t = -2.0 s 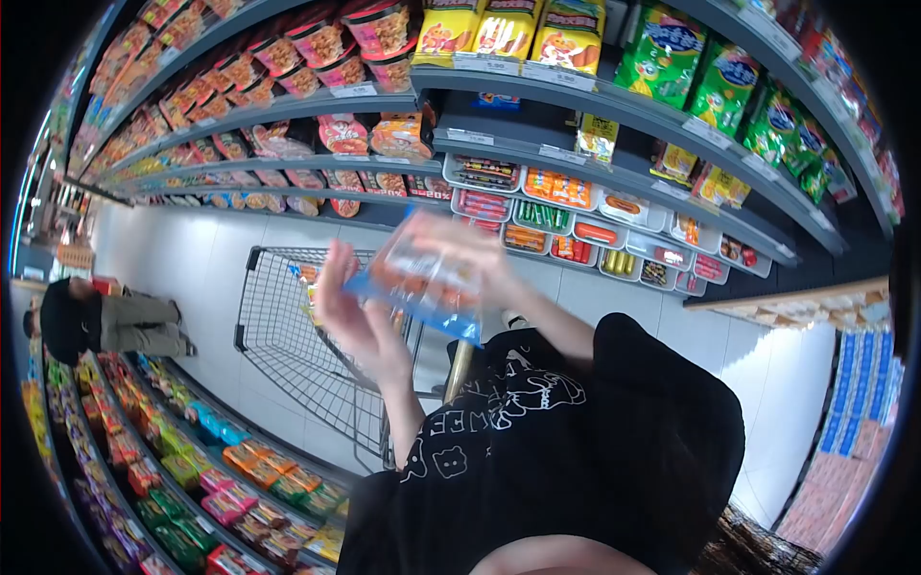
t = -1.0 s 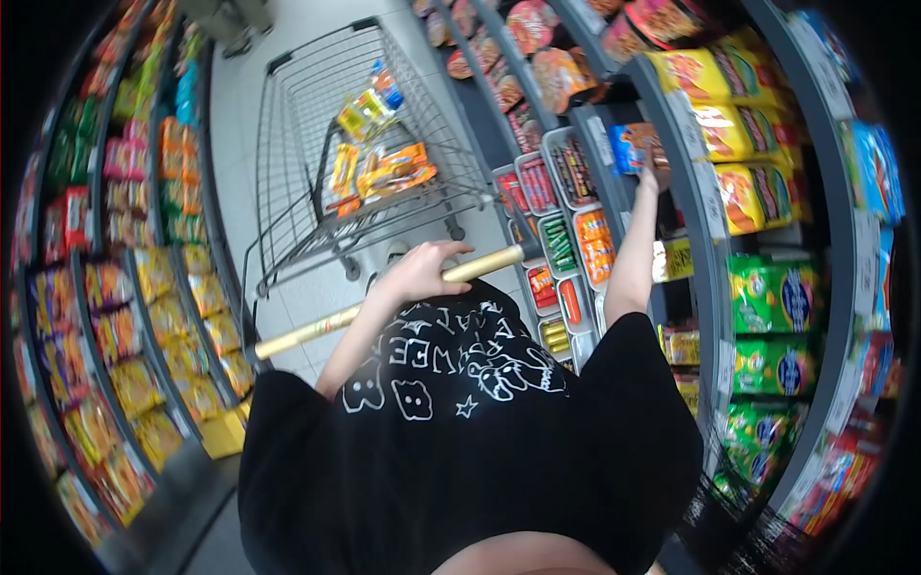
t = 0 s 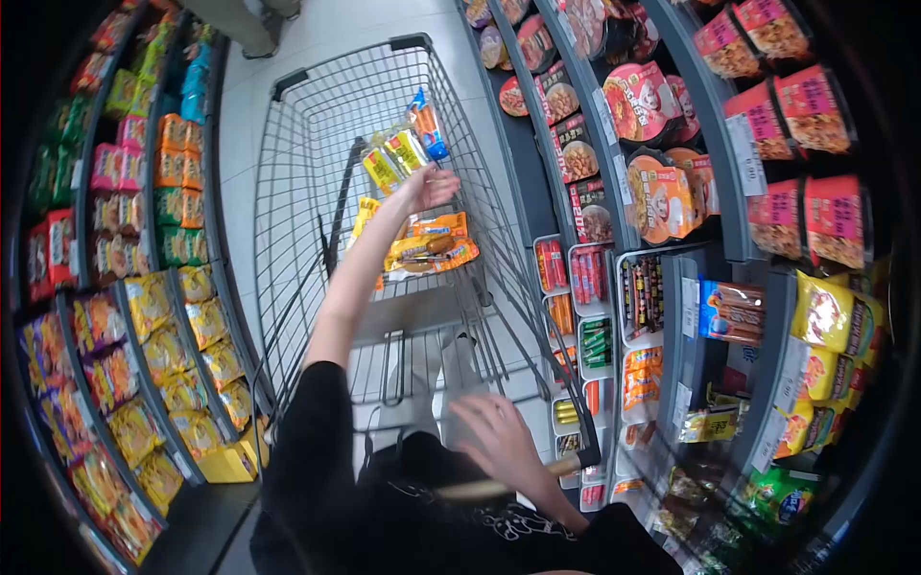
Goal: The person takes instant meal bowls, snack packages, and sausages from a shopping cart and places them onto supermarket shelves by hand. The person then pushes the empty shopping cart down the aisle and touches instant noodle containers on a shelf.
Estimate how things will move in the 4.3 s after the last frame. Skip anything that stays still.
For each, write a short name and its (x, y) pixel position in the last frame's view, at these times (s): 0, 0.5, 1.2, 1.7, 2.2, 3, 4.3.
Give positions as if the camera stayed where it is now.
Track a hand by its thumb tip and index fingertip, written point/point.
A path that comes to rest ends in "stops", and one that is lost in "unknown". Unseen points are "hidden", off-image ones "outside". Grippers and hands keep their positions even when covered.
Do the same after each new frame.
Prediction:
shopping cart: (386, 237) (400, 205) (409, 203) (399, 251) (399, 251) (405, 276) (365, 302)
blue sausage multipack: (427, 125) (428, 123) (424, 129) (408, 398) (654, 401) (730, 320) (732, 348)
left hand: (437, 163)/(457, 174) (440, 147)/(442, 154) (428, 152)/(428, 154) (359, 447)/(348, 456) (537, 502)/(542, 493) (526, 458)/(529, 447) (486, 480)/(491, 466)
right hand: (464, 446)/(457, 406) (457, 422)/(446, 387) (468, 413)/(469, 377) (456, 456)/(457, 415) (673, 430)/(682, 390) (766, 335)/(772, 332) (704, 326)/(750, 319)

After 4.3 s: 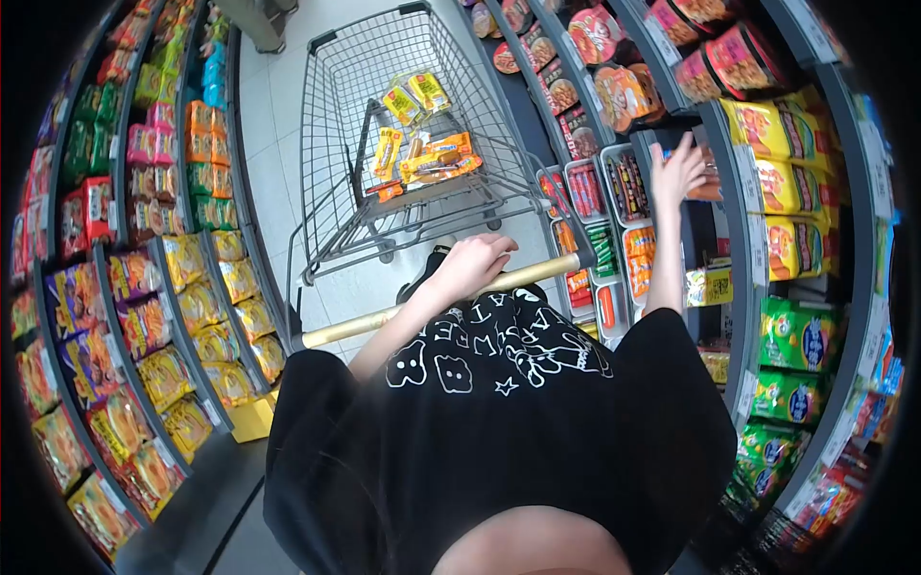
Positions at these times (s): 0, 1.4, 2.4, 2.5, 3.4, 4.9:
shopping cart: (403, 158) (408, 137) (424, 110) (425, 110) (427, 111) (432, 117)
dark and red sausage sticks: hidden hidden (450, 140) (450, 142) (424, 136) (436, 151)
left hand: (506, 258)/(508, 250) (422, 150)/(422, 141) (448, 154)/(443, 140) (446, 152)/(442, 140) (420, 150)/(417, 136) (431, 167)/(429, 151)
right hand: (655, 144)/(691, 134) (465, 269)/(469, 246) (442, 204)/(445, 182) stops

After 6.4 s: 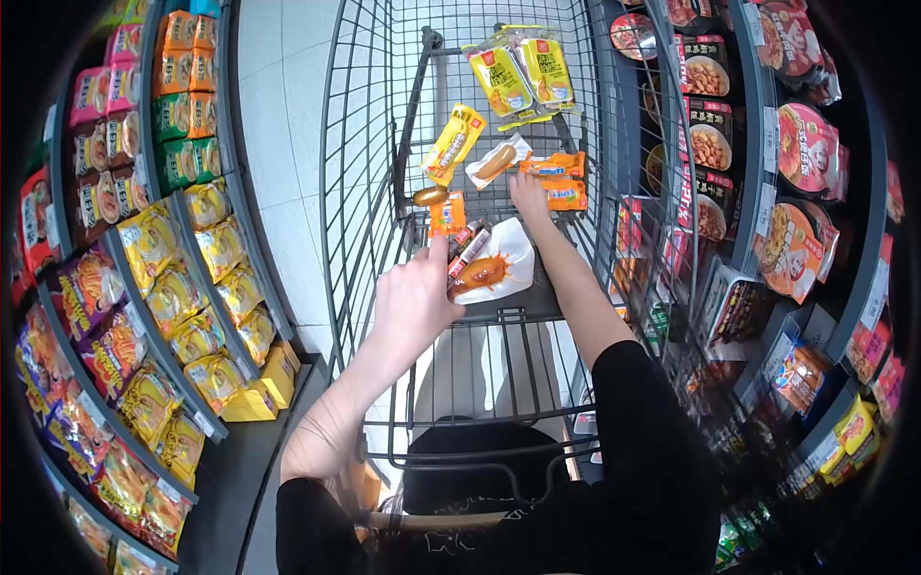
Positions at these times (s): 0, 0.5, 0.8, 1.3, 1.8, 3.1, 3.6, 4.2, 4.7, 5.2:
white packet with brown sausage: (492, 266) (475, 247) (466, 238) (601, 489) (595, 525) outside (650, 470) hidden hidden hidden
yellow snack packet: hidden hidden hidden (578, 530) (552, 554) (550, 554) (541, 555) outside outside (648, 549)
dark and red sausage sticks: (466, 249) (449, 232) (436, 220) (528, 515) (528, 533) (526, 542) (518, 545) (550, 566) (580, 565) (586, 528)
red sausage stick: hidden hidden hidden (609, 462) (595, 523) (625, 572) (629, 480) (630, 557) (610, 559) (643, 549)
left hand: (447, 301)/(438, 260) (440, 287)/(424, 247) (451, 281)/(424, 241) (590, 512)/(584, 473) (559, 540)/(557, 519) (545, 554)/(544, 534) (533, 552)/(531, 535) (567, 567)/(569, 552) (592, 562)/(594, 553) (603, 526)/(604, 516)
right hand: (514, 187)/(516, 185) (526, 198)/(529, 198) (524, 208)/(532, 204) (657, 424)/(649, 418) (586, 550)/(585, 521) outside/(633, 574) (651, 475)/(649, 465) (644, 551)/(647, 550) (601, 567)/(605, 559) (654, 539)/(658, 531)

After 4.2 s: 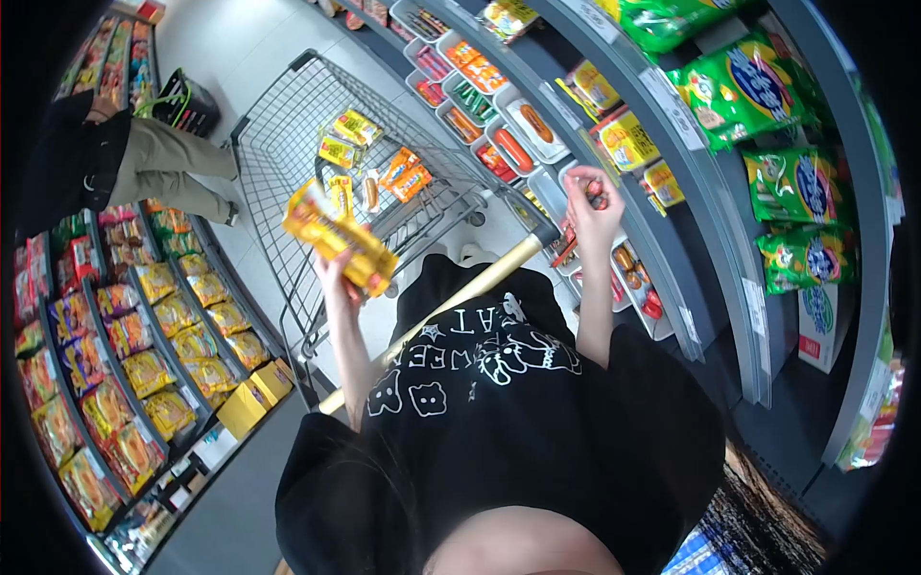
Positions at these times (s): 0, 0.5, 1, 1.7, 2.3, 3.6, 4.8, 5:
shopping cart: (345, 194) (345, 194) (345, 194) (345, 194) (345, 194) (287, 115) (292, 99) (291, 95)
yellow snack packet: (340, 239) (347, 173) (510, 157) (533, 115) stops
dark and red sausage sticks: (350, 287) (292, 180) (280, 142) (267, 88) (287, 72) (412, 9) hidden hidden
red sausage stick: (574, 230) (393, 177) (512, 154) (482, 124) (307, 73) hidden hidden hidden
yellow snack packet: (340, 194) (340, 194) (340, 194) (340, 194) (340, 194) (340, 194) (290, 118) (293, 118)
left hand: (345, 251)/(337, 223) (323, 177)/(324, 167) (284, 122)/(295, 124) (278, 74)/(281, 74) (297, 57)/(307, 59) (281, 128)/(281, 117) (296, 130)/(282, 127) (299, 130)/(288, 129)
right hand: (567, 180)/(567, 173) (328, 165)/(334, 157) (477, 113)/(484, 110) (496, 96)/(493, 97) (299, 44)/(303, 44) (406, 2)/(408, 2) (317, 94)/(322, 75) (318, 95)/(322, 76)

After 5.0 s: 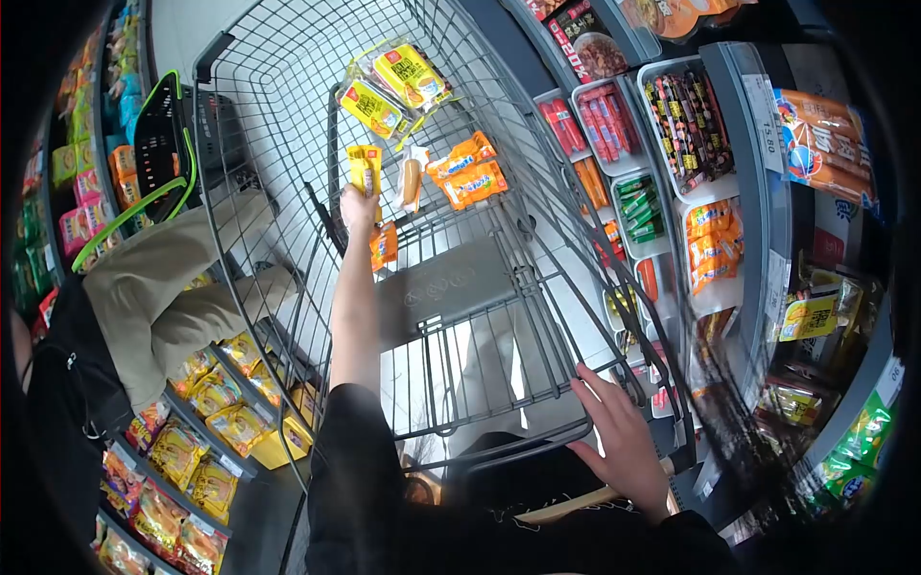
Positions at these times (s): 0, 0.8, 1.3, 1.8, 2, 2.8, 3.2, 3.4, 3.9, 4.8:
shopping cart: (410, 223) (475, 223) (518, 353) (518, 353) (518, 353) (518, 353) (518, 353) (460, 411) (406, 285) (428, 195)
yellow snack packet: (364, 172) (411, 159) (600, 563) (661, 474) (678, 441) (697, 353) (691, 303) (704, 350) (703, 336) (703, 336)
small clear-wrapped sausage: (412, 180) (461, 246) (521, 330) (660, 373) (690, 372) hidden hidden hidden hidden hidden
orange and white mini sausage packs: (383, 246) (383, 246) (383, 246) (383, 246) (383, 246) (383, 246) (383, 246) (383, 246) (375, 250) (454, 153)
left hand: (375, 197)/(354, 190) (425, 196)/(412, 180) (628, 566)/(645, 537) (696, 523)/(699, 487) (703, 510)/(708, 484) (686, 530)/(705, 517) (645, 558)/(661, 550) (601, 574)/(619, 568) (378, 257)/(351, 252) (471, 162)/(452, 138)
right hand: (574, 446)/(579, 383) (598, 438)/(621, 385) outside/(694, 554) (693, 424)/(687, 418) (719, 402)/(711, 402) (726, 434)/(742, 427) (703, 369)/(717, 356) (702, 400)/(717, 387) (635, 510)/(627, 495) (619, 462)/(628, 469)

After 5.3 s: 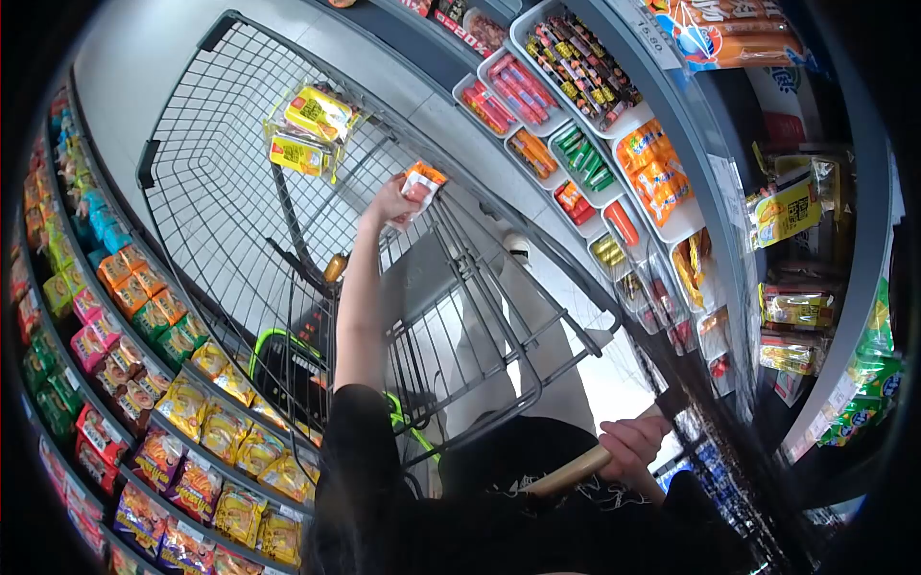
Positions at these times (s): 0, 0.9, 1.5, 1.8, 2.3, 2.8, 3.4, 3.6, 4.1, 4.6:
shopping cart: (345, 237) (354, 358) (424, 432) stops
orange corn sausage packets: (427, 178) (518, 413) outside (744, 569) (773, 545) (742, 405) (735, 373) (734, 387) stops
orange and white mini sausage packs: (413, 196) (410, 401) (663, 539) (666, 522) (683, 496) (682, 532) (664, 543) (661, 546) (661, 526) (691, 310)
left hand: (418, 207)/(413, 184) (439, 398)/(408, 352) (681, 539)/(675, 527) (678, 525)/(675, 513) (692, 494)/(693, 487) (667, 528)/(660, 513) (655, 536)/(634, 541) (653, 538)/(632, 549) (676, 525)/(665, 504) (612, 541)/(608, 519)
right hand: (595, 437)/(605, 438) (621, 464)/(619, 453) (696, 521)/(707, 457) (705, 513)/(726, 452) (741, 462)/(756, 424) (709, 371)/(719, 351) (725, 316)/(743, 307) (695, 312)/(714, 312) (668, 541)/(686, 491) (707, 321)/(696, 292)

